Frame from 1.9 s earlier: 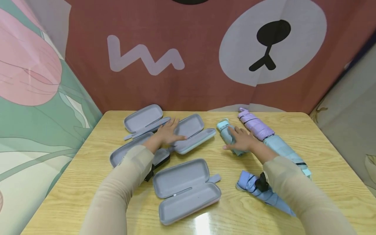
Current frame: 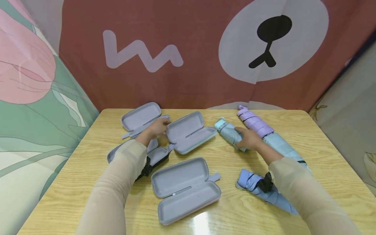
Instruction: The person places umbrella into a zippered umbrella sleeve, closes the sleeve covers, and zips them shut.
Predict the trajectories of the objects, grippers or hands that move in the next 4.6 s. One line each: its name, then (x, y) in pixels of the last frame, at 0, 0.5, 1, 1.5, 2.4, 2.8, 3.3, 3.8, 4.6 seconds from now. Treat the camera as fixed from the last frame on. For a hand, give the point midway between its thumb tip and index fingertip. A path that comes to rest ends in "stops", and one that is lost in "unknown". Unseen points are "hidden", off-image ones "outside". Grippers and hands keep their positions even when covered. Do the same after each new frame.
small teal folded umbrella: (231, 134) (234, 133) (234, 132) (233, 133) (226, 135) (224, 134) (221, 135) (216, 136) (210, 136)
mint green zippered umbrella case: (190, 133) (192, 131) (195, 130) (197, 131) (198, 131) (199, 130) (201, 130) (201, 130) (204, 131)
left hand: (171, 125) (174, 122) (177, 120) (179, 118) (181, 116) (183, 115) (185, 115) (186, 115) (189, 116)
right hand: (239, 137) (242, 135) (244, 134) (244, 135) (235, 136) (234, 134) (230, 135) (225, 135) (219, 135)

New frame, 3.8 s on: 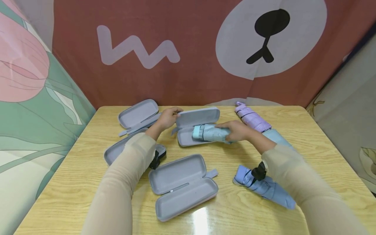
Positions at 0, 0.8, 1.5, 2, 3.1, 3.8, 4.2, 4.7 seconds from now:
small teal folded umbrella: (213, 133) (207, 134) (202, 134) stops
right hand: (222, 132) (216, 132) (211, 133) (211, 133) (210, 133) (219, 129) (224, 125) (222, 115)

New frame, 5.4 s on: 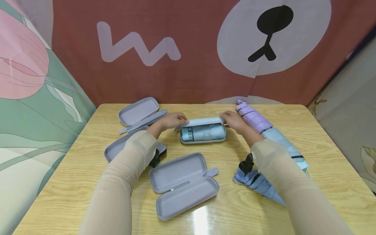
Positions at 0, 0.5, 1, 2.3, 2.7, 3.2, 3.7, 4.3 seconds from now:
left hand: (190, 121) (190, 123) (189, 126) (189, 131) (192, 130) (194, 130) (195, 132) (196, 133)
right hand: (222, 115) (222, 118) (222, 120) (218, 127) (218, 130) (209, 123) stops

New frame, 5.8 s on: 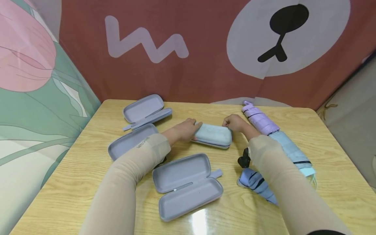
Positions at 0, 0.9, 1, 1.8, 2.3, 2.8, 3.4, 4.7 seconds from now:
mint green zippered umbrella case: (209, 135) (208, 133) (208, 132) (207, 131) (204, 129) stops

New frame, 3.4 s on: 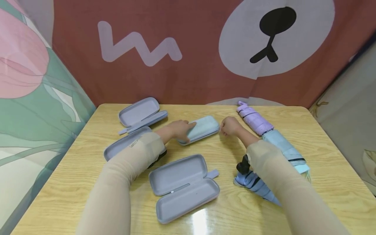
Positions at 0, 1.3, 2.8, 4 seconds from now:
left hand: (196, 132) (196, 136) (202, 134) (208, 131)
right hand: (225, 130) (219, 129) (214, 127) (220, 133)

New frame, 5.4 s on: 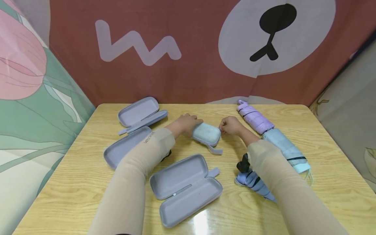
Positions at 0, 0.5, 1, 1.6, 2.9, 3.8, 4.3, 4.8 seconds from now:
left hand: (200, 130) (200, 128) (201, 126) (201, 124) (199, 127) (194, 144) (186, 156) (180, 165)
right hand: (223, 129) (228, 130) (227, 131) (225, 132) (225, 137) (239, 154) (248, 166) (253, 174)

